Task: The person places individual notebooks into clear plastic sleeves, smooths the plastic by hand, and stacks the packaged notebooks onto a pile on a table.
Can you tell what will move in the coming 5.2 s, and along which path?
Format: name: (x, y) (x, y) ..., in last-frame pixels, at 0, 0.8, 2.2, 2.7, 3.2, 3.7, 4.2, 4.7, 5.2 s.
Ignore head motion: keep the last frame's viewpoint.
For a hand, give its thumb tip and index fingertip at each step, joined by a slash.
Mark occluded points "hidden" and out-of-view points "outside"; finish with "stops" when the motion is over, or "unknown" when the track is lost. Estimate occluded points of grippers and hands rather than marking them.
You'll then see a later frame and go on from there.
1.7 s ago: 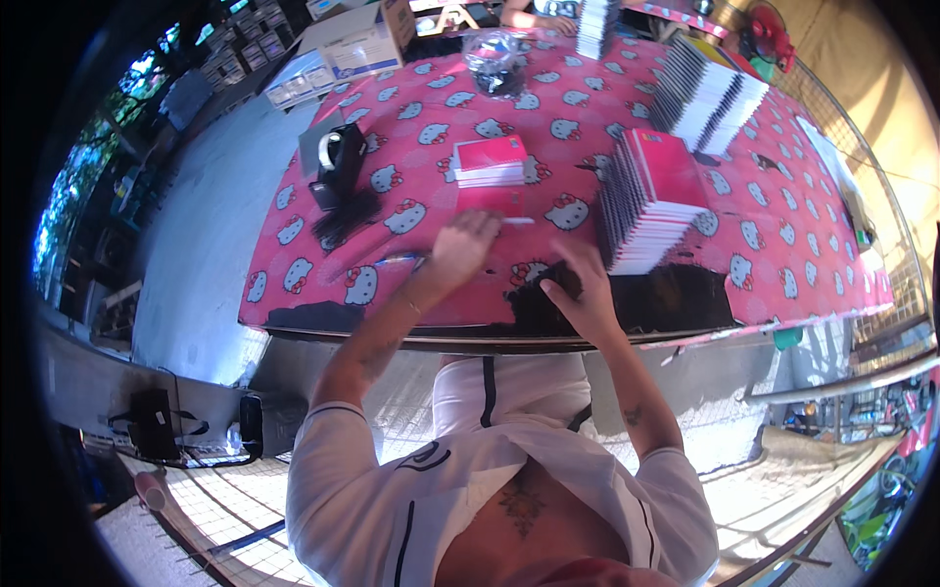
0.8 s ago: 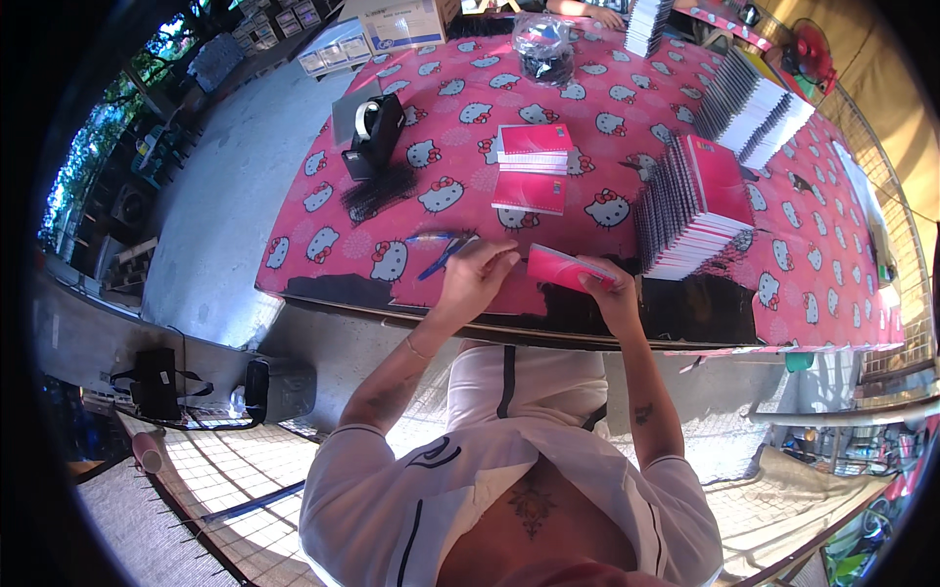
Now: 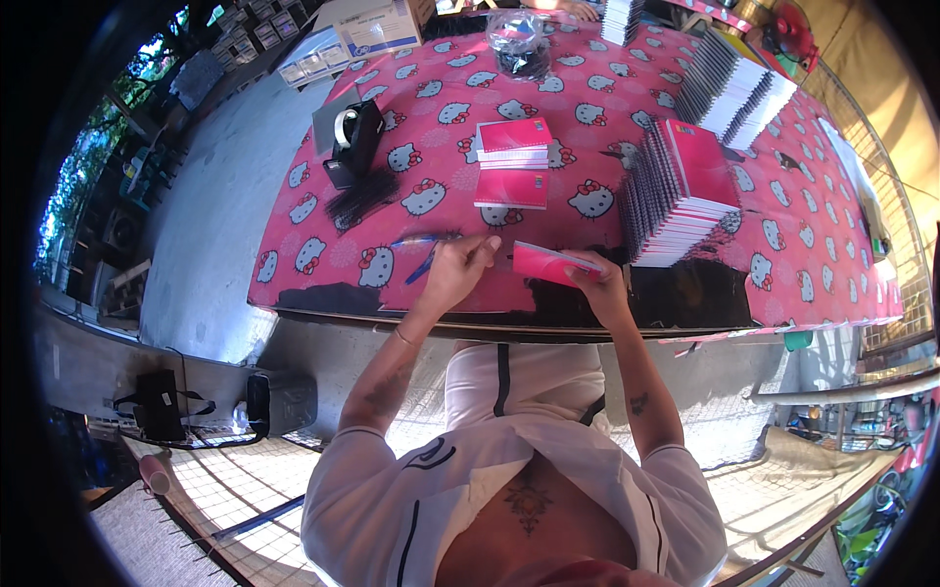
pink notebook: (555, 266) (555, 263) (535, 282) (534, 277) (554, 280) (560, 287) (714, 124) (697, 158) (697, 158)
pink notebook: (511, 189) (511, 189) (511, 189) (511, 189) (511, 189) (511, 189) (511, 189) (511, 189) (530, 293)
black spiral coil: (504, 255) (521, 234) (525, 267) (534, 268) (552, 275) hidden hidden hidden hidden
left hand: (495, 246)/(490, 253) (538, 290)/(523, 242) (548, 321)/(532, 266) (564, 322)/(555, 264) (561, 286)/(560, 267) (563, 287)/(561, 269) (669, 144)/(689, 137) (604, 156)/(621, 142) (521, 329)/(533, 306)
right hand: (567, 269)/(562, 254) (567, 266)/(565, 248) (548, 285)/(542, 263) (551, 285)/(544, 264) (553, 289)/(553, 268) (586, 283)/(583, 280) (739, 200)/(767, 166) (751, 216)/(774, 183) (562, 341)/(559, 292)

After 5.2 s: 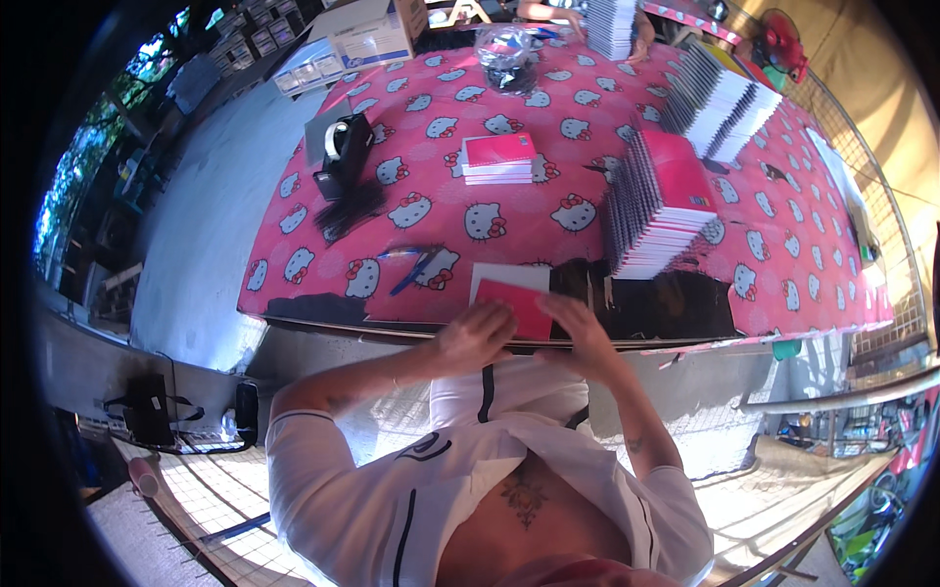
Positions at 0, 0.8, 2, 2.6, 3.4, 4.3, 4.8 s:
pink notebook: (513, 305) (502, 291) (530, 278) (534, 278) (533, 279) (534, 285) (530, 289)
black spiral coil: hidden hidden hidden (481, 260) (492, 257) (518, 260) (520, 270)
left hand: (503, 340)/(515, 317) (498, 291)/(501, 279) (362, 216)/(359, 201) (484, 272)/(484, 257) (491, 268)/(494, 251) (511, 266)/(520, 243) (511, 281)/(516, 267)
right hand: (543, 352)/(540, 304) (530, 310)/(531, 297) (546, 280)/(546, 269) (549, 284)/(543, 268) (549, 284)/(542, 268) (543, 288)/(540, 268) (544, 293)/(537, 272)

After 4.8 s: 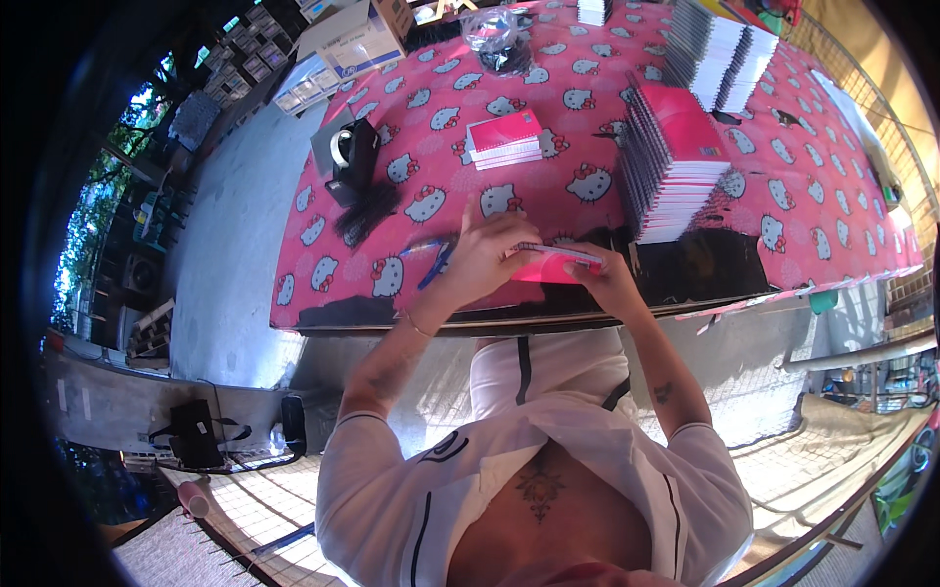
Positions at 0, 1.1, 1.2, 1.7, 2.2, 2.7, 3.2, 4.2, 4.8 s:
pink notebook: (552, 264) (554, 265) (536, 266) (546, 270) (564, 273) (609, 182) (685, 120) stops
short stack of unbound pink notebooks: (504, 138) (504, 138) (504, 138) (504, 138) (504, 138) (504, 138) (504, 138) (525, 184) (522, 188)
left hand: (533, 259)/(536, 244) (572, 302)/(557, 246) (577, 297)/(560, 240) (579, 293)/(565, 245) (568, 264)/(562, 260) (592, 206)/(589, 181) (686, 88)/(690, 75) (516, 182)/(484, 161) (517, 242)/(518, 231)
right hand: (569, 268)/(559, 247) (563, 273)/(552, 251) (560, 278)/(550, 257) (556, 279)/(553, 259) (594, 270)/(588, 260) (601, 267)/(632, 199) (700, 124)/(711, 97) (544, 199)/(561, 162) (572, 265)/(581, 224)

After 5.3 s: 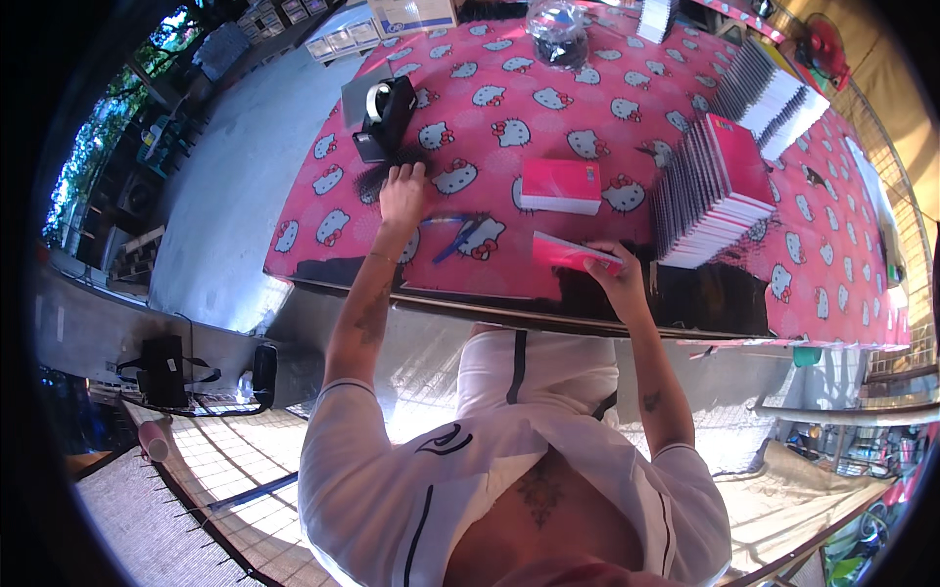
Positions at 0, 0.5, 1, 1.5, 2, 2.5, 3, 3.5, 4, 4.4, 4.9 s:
pink notebook: (574, 255) (575, 256) (575, 257) (584, 253) (583, 257) (578, 270) (560, 267) (555, 272) (569, 272) (585, 281) (667, 186)
black spiral coil: hidden (523, 235) (532, 230) (550, 222) (566, 231) (578, 259) (557, 253) (557, 261) (564, 261) hidden hidden
left hand: (426, 176)/(421, 172) (522, 246)/(524, 232) (531, 236)/(532, 223) (568, 279)/(551, 224) (578, 296)/(563, 238) (572, 275)/(566, 233) (591, 315)/(581, 254) (595, 310)/(590, 261) (593, 285)/(593, 264) (589, 279)/(590, 266) (627, 208)/(636, 189)
right hand: (586, 261)/(586, 249) (587, 262)/(585, 249) (587, 263)/(583, 250) (597, 255)/(596, 239) (590, 260)/(590, 242) (581, 274)/(580, 257) (579, 277)/(576, 254) (576, 282)/(572, 263) (573, 282)/(574, 266) (611, 284)/(608, 273) (689, 259)/(726, 229)

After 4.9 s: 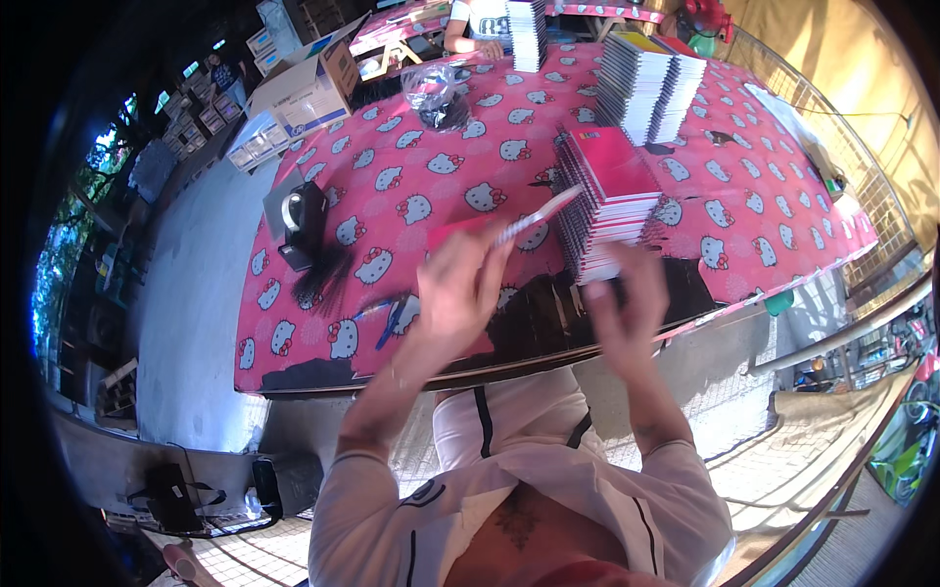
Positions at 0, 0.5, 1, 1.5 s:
pink notebook: (535, 217) (612, 159) (606, 151) (606, 151)
left hand: (504, 252)/(506, 232) (562, 168)/(576, 153) (461, 280)/(460, 259) (604, 181)/(627, 162)
right hand: (582, 275)/(609, 233) (636, 200)/(658, 160) (528, 321)/(525, 290) (594, 214)/(614, 185)

